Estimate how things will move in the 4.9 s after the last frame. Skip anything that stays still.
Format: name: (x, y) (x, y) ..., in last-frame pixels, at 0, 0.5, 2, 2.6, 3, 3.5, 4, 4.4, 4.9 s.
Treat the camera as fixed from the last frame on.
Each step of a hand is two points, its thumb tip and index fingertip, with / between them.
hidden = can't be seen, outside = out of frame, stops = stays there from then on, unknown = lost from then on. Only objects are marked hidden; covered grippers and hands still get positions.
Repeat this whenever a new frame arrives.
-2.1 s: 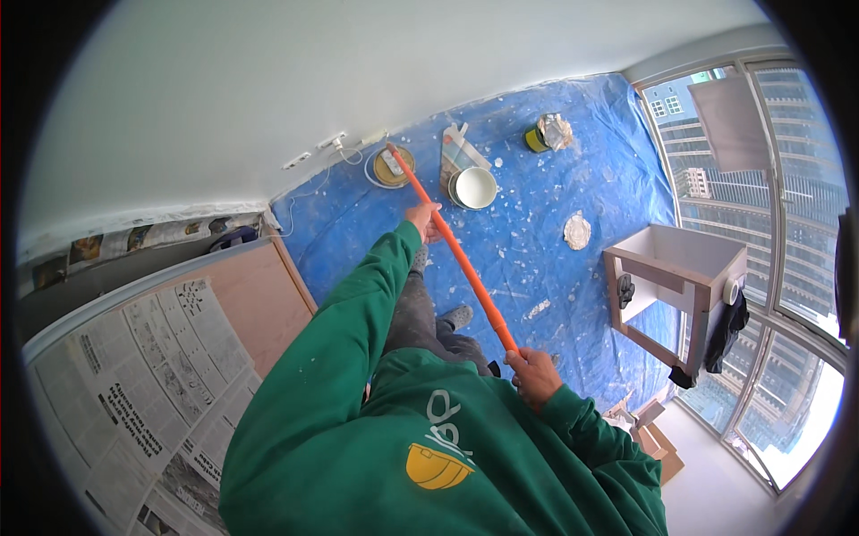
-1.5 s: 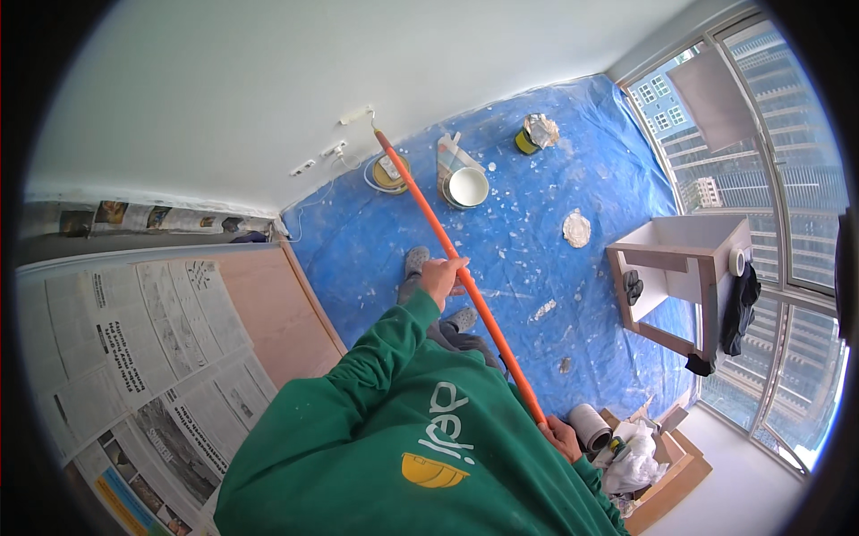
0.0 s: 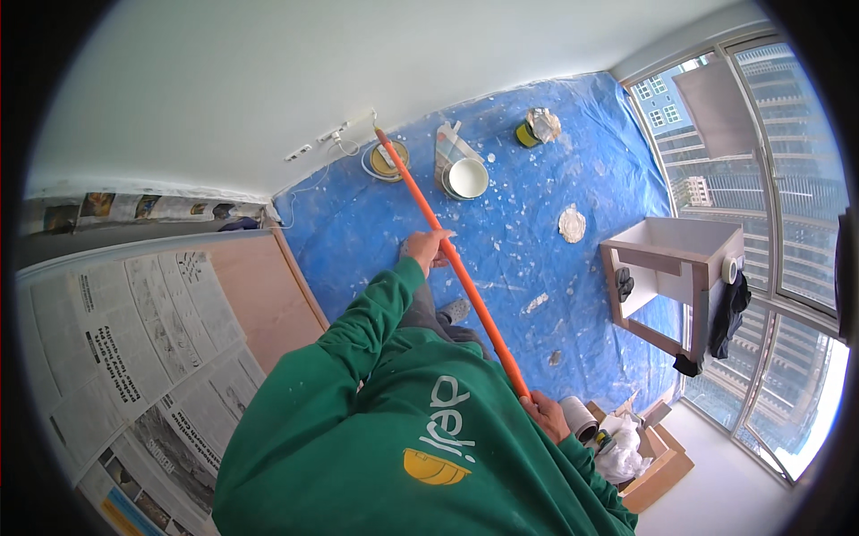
paint roller on orange extension pole: (448, 249) (423, 203) (474, 273) (472, 287) (466, 281) (465, 273) (493, 263) (497, 248) (525, 172)
left hand: (447, 232)/(445, 238) (417, 179)/(417, 190) (478, 261)/(473, 263) (471, 270)/(467, 271) (471, 274)/(466, 276) (462, 256)/(459, 259) (505, 262)/(497, 265) (530, 297)/(521, 301) (564, 276)/(555, 265)
right hand: (524, 399)/(523, 401) (479, 299)/(479, 317) (545, 436)/(543, 431) (539, 427)/(535, 420) (538, 432)/(535, 426) (532, 414)/(532, 411) (554, 415)/(552, 420) (547, 417)/(544, 422) (545, 385)/(533, 386)

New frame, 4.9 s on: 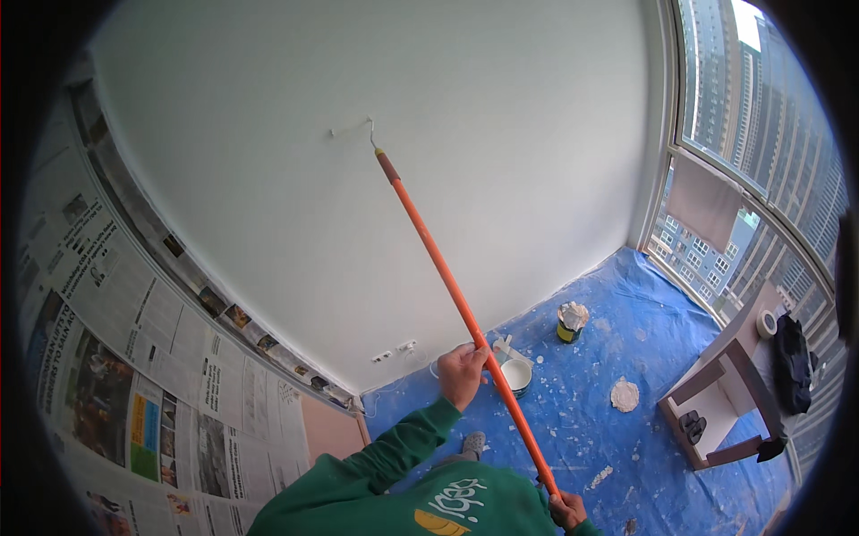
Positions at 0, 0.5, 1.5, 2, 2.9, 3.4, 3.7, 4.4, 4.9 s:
paint roller on orange extension pole: (463, 308) (471, 301) (476, 223) (516, 328) (519, 393) (508, 380) (503, 375) (534, 382) (527, 320)
left hand: (483, 348)/(486, 351) (494, 340)/(497, 341) (483, 225)/(487, 235) (533, 351)/(534, 357) (527, 394)/(528, 402) (512, 372)/(510, 382) (507, 364)/(505, 376) (551, 387)/(548, 395) (556, 352)/(552, 363)
right hand: (553, 495)/(547, 503) (562, 487)/(560, 493) (562, 415)/(555, 430) (598, 487)/(594, 497) (590, 496)/(595, 512) (553, 439)/(563, 457) (544, 427)/(552, 445) (621, 497)/(617, 518) (617, 479)/(609, 497)

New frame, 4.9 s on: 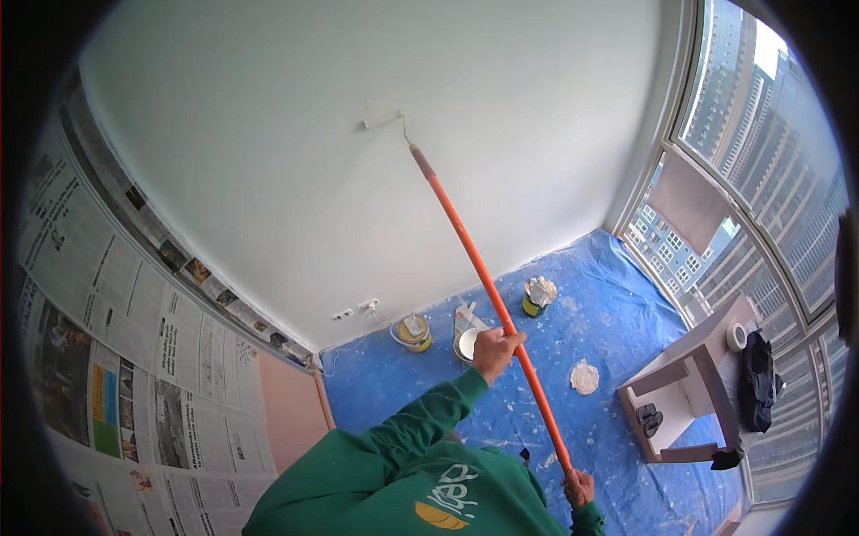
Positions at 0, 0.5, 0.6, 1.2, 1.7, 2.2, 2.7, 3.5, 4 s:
paint roller on orange extension pole: (494, 295) (486, 195) (468, 168) (443, 55) (432, 35) (433, 143) (423, 207) (396, 34) (365, 46)
left hand: (522, 334)/(517, 344) (480, 286)/(480, 287) (455, 308)/(456, 312) (403, 348)/(405, 354) (403, 347)/(406, 352) (405, 329)/(411, 337) (457, 293)/(471, 303) outside outside
right hand: (573, 469)/(563, 485) (553, 399)/(542, 415) (548, 377)/(536, 393) (489, 170)/(483, 209) (454, 87)/(454, 132) (487, 328)/(491, 341) (509, 422)/(509, 421) (460, 173)/(449, 203) (408, 167)/(413, 195)

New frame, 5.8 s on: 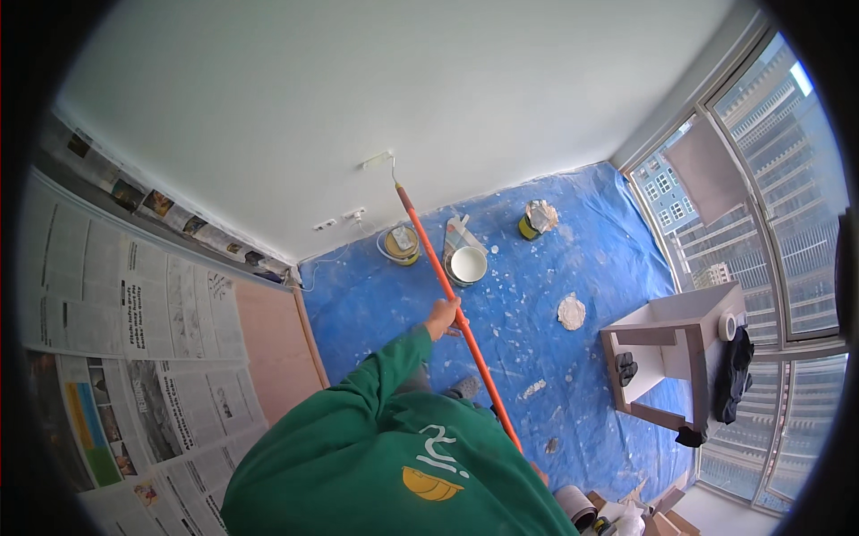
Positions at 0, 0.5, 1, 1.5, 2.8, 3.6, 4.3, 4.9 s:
paint roller on orange extension pole: (460, 316) (459, 285) (454, 170) (460, 215) outside outside (518, 175) (490, 263)
left hand: (460, 298)/(461, 310) (471, 293)/(473, 310) (476, 177)/(477, 204) (480, 243)/(482, 258) outside unknown
right hand: (522, 464)/(526, 474) (521, 461)/(522, 471) (517, 405)/(511, 413) (517, 434)/(521, 422) (515, 318)/(496, 327) (565, 109)/(508, 151) (545, 403)/(531, 415) (552, 468)/(548, 478)

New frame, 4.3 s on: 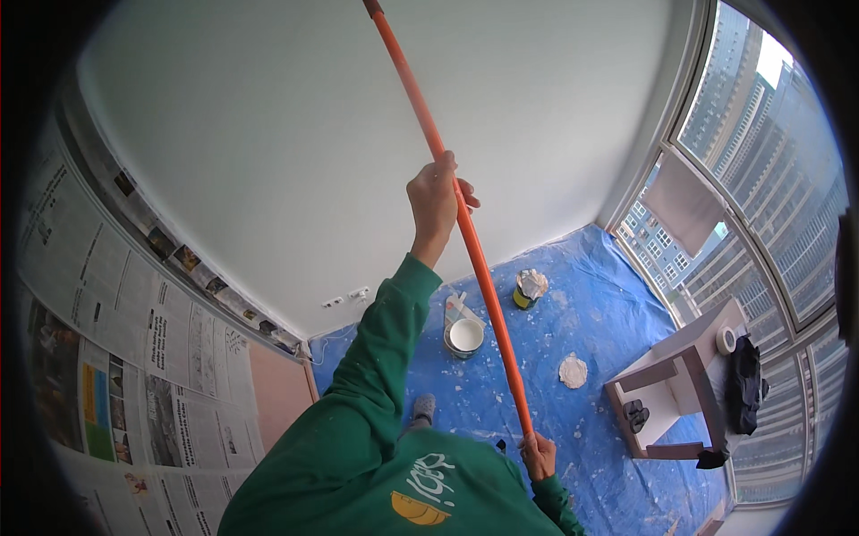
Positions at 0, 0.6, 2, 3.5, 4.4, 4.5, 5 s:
paint roller on orange extension pole: (466, 225) (469, 314) (456, 359) (441, 382) (423, 323) (419, 316) (430, 372)
left hand: (450, 153)/(461, 171) (476, 314)/(482, 328) (451, 336)/(451, 343) (446, 371)/(441, 376) (433, 348)/(432, 348) (427, 339)/(428, 337) (434, 377)/(434, 378)
right hand: (532, 433)/(521, 448) (555, 505)/(554, 517) (519, 456)/(523, 476) outside (497, 527)/(509, 533) (496, 522)/(508, 528) outside

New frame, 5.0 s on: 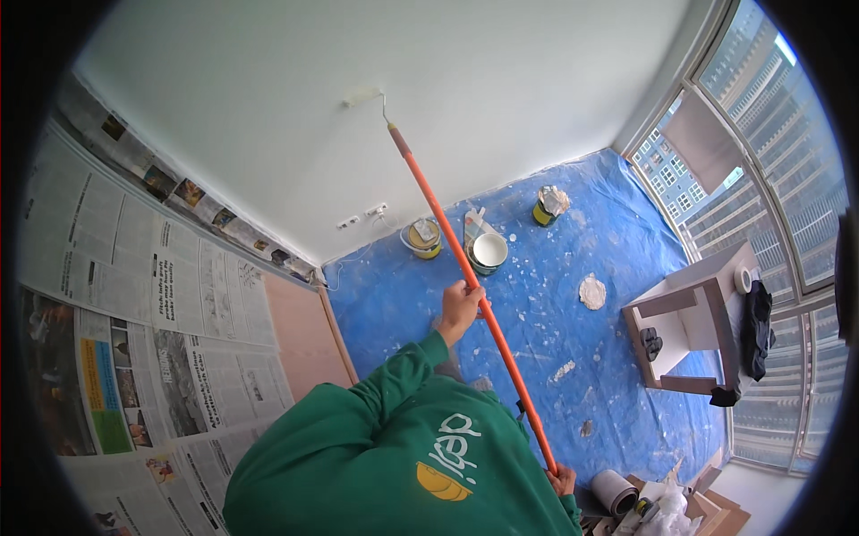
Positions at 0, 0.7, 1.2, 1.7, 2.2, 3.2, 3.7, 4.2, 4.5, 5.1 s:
paint roller on orange extension pole: (474, 284) (473, 294) (470, 306) (468, 300) (472, 281) (505, 205) (506, 87) outside outside outside
left hand: (482, 289)/(482, 290) (479, 295)/(480, 299) (466, 284)/(464, 288) (475, 292)/(472, 297) (487, 290)/(484, 297) (522, 223)/(519, 232) (514, 72)/(511, 84) outside unknown
right hand: (541, 471)/(552, 476) (556, 471)/(564, 476) (541, 449)/(549, 454) (546, 475)/(553, 476) (551, 480)/(563, 486) (557, 412)/(557, 424) (557, 320)/(548, 336) (550, 201)/(532, 231) (541, 90)/(522, 137) (573, 141)/(553, 176)

